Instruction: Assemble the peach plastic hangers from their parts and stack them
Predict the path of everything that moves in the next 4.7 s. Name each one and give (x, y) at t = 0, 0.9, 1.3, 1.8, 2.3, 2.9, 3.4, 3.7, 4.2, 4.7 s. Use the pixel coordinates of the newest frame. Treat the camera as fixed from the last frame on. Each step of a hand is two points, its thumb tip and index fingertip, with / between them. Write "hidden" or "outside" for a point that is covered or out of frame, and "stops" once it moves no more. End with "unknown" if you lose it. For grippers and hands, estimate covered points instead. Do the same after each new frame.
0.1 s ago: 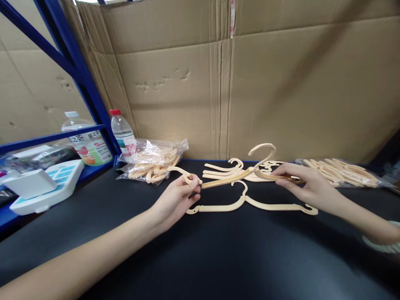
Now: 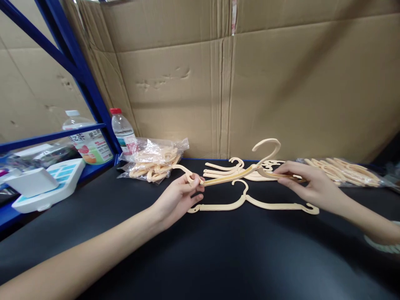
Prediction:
peach plastic hanger body: (254, 168) (251, 174) (245, 164) (247, 168) (251, 201) (248, 198) (249, 196) stops
small peach hanger end piece: (189, 174) (188, 178) (176, 177) (176, 195) (179, 218) (180, 209) (181, 206) (183, 205) (183, 203) (184, 201)
left hand: (200, 179)/(198, 183) (201, 192)/(194, 188) (198, 184)/(191, 182) (248, 296)/outside (238, 266)/(252, 257) (232, 251)/(242, 241) (233, 252)/(240, 239) (234, 253)/(241, 240) (210, 206)/(214, 195) (221, 222)/(235, 219)
right hand: (280, 179)/(275, 178) (282, 182)/(274, 180) (280, 183)/(273, 180) (279, 189)/(276, 192) (293, 216)/(293, 220) (292, 214)/(291, 207) (299, 208)/(295, 207) (299, 207)/(295, 205) (300, 207)/(298, 207) (301, 207)/(300, 209)

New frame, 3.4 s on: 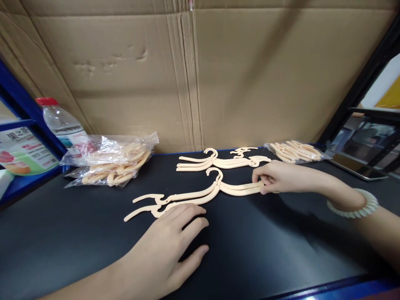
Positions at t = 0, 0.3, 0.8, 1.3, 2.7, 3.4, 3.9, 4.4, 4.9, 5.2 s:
peach plastic hanger body: (212, 164) (212, 164) (212, 164) (212, 164) (212, 164) (212, 164) (212, 165) (216, 165) (234, 163) (234, 172)
small peach hanger end piece: (239, 154) (239, 154) (239, 154) (239, 154) (237, 152) (182, 205) (157, 186) (146, 165) (151, 175) (155, 177)
left hand: (202, 244)/(210, 230) (203, 245)/(211, 230) (180, 203)/(184, 191) (189, 217)/(204, 211) (200, 249)/(217, 251) (196, 209)/(198, 212) (178, 186)/(172, 196) (165, 172)/(161, 177) (168, 182)/(166, 184) (172, 187)/(169, 189)
right hand: (263, 190)/(260, 189) (263, 189)/(261, 187) (264, 188)/(262, 189) (264, 188)/(264, 190) (237, 151)/(233, 153) (203, 219)/(203, 213) (231, 168)/(231, 168) (233, 167)/(236, 169) (246, 174)/(243, 175) (249, 176)/(243, 177)

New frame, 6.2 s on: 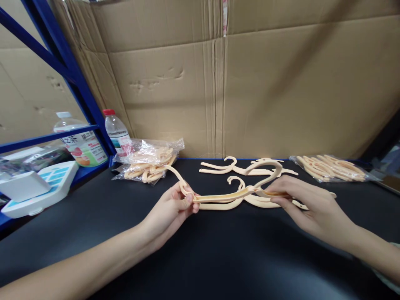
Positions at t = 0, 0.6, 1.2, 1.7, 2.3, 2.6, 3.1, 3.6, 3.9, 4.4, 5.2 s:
peach plastic hanger body: (251, 191) (256, 168) (249, 197) (244, 199) (244, 194) stops
small peach hanger end piece: (182, 181) (177, 187) (178, 216) (174, 211) (178, 201) (180, 197) stops
left hand: (199, 196)/(189, 196) (200, 189)/(195, 189) (230, 262)/(254, 264) (222, 250)/(232, 241) (221, 246)/(227, 229) (220, 244)/(228, 228) (218, 246)/(236, 239) (220, 245)/(236, 238) (219, 247)/(235, 239) (219, 245)/(237, 239) (219, 250)/(233, 244)
right hand: (275, 197)/(266, 197) (277, 189)/(273, 187) (279, 213)/(279, 216) (275, 209)/(275, 211) (272, 202)/(267, 198) (271, 199)/(266, 196) (267, 225)/(254, 222) (266, 224)/(254, 222) (267, 225)/(254, 222) (266, 224)/(254, 221) (271, 157)/(265, 159)

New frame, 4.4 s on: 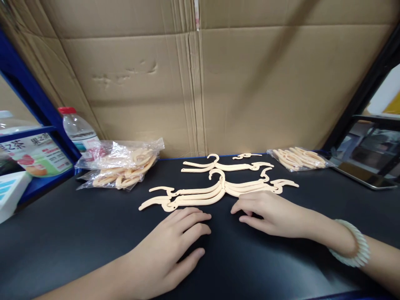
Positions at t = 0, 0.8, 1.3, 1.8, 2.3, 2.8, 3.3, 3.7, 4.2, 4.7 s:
peach plastic hanger body: (216, 167) (216, 167) (216, 167) (216, 167) (216, 167) (214, 167) (225, 151) (232, 161) (232, 168) (221, 173)
small peach hanger end piece: (248, 155) (246, 155) (245, 153) (211, 161) (166, 200) (134, 185) (138, 178) (152, 181) (157, 184) (148, 187)
left hand: (197, 247)/(215, 238) (196, 253)/(211, 244) (196, 256)/(211, 244) (200, 243)/(210, 226) (183, 201)/(183, 210) (166, 183)/(160, 190) (161, 180)/(161, 182) (171, 187)/(169, 191) (175, 193)/(171, 197) (167, 200)/(155, 199)
right hand: (243, 219)/(233, 217) (250, 153)/(245, 155) (247, 152)/(241, 153) (222, 165)/(219, 160) (197, 190)/(202, 187) (234, 170)/(234, 171) (245, 164)/(239, 159) (253, 170)/(250, 168) (253, 174)/(250, 173) (247, 188)/(238, 184)

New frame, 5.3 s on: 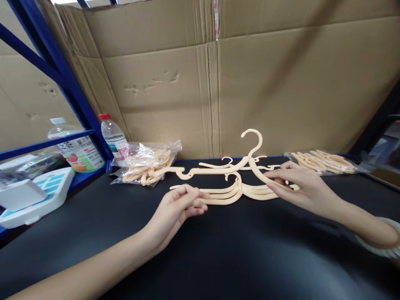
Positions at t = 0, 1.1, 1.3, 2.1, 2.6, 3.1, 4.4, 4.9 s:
peach plastic hanger body: (249, 160) (248, 196) (247, 196) (244, 192) stops
small peach hanger end piece: (176, 171) (181, 201) (182, 203) (182, 198) stops
small peach hanger end piece: (258, 158) (258, 158) (258, 158) (258, 158) (258, 158) (258, 158) (245, 154) (205, 199)
left hand: (202, 193)/(201, 200) (225, 258)/(233, 248) (225, 256)/(234, 247) (220, 244)/(231, 228) (221, 240)/(231, 225) (220, 242)/(233, 232) (222, 244)/(234, 235) (217, 204)/(212, 211)
right hand: (270, 183)/(262, 179) (283, 206)/(277, 210) (283, 204)/(279, 209) (272, 201)/(272, 200) (277, 195)/(278, 197) (280, 167)/(285, 171) (248, 152)/(244, 153) (225, 220)/(224, 220)

